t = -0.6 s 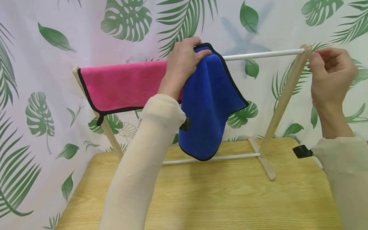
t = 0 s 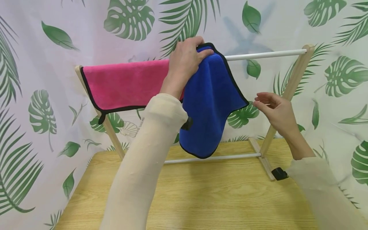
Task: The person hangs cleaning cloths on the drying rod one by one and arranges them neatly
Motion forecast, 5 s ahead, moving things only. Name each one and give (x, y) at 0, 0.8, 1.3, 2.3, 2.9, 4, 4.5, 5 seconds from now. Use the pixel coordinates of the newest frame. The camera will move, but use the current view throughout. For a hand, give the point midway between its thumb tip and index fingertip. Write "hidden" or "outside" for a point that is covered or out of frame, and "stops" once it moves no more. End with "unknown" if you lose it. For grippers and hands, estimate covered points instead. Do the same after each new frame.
blue cleaning cloth: (209, 101) (210, 101) (230, 95) (245, 84) (244, 78) (243, 84) stops
left hand: (212, 57) (212, 57) (211, 57) (209, 55) (205, 51) (202, 51) (205, 60) (207, 63)
right hand: (255, 101) (243, 111) (277, 91) (303, 55) (300, 39) (293, 45) (287, 56) (289, 50)

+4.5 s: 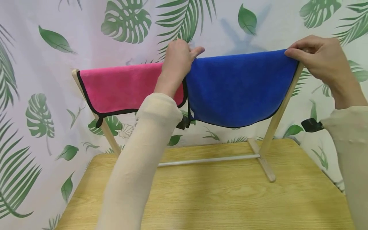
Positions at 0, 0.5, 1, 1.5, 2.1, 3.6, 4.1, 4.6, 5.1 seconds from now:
blue cleaning cloth: (239, 86) (240, 84) (241, 84) (242, 83) (243, 82) (241, 79) (243, 79) stops
right hand: (283, 58) (285, 51) (287, 53) (286, 54) (290, 52) (287, 59) (289, 50) (289, 52) (290, 54)

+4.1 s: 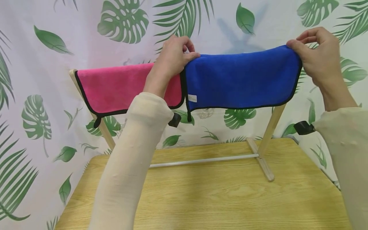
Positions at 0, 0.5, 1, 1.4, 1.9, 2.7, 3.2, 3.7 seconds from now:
left hand: (201, 60) (205, 64) (202, 61) (204, 63) (205, 64) (204, 70) (204, 71) unknown
right hand: (288, 49) (287, 51) (288, 53) (287, 53) (288, 55) (289, 58) (288, 59) unknown

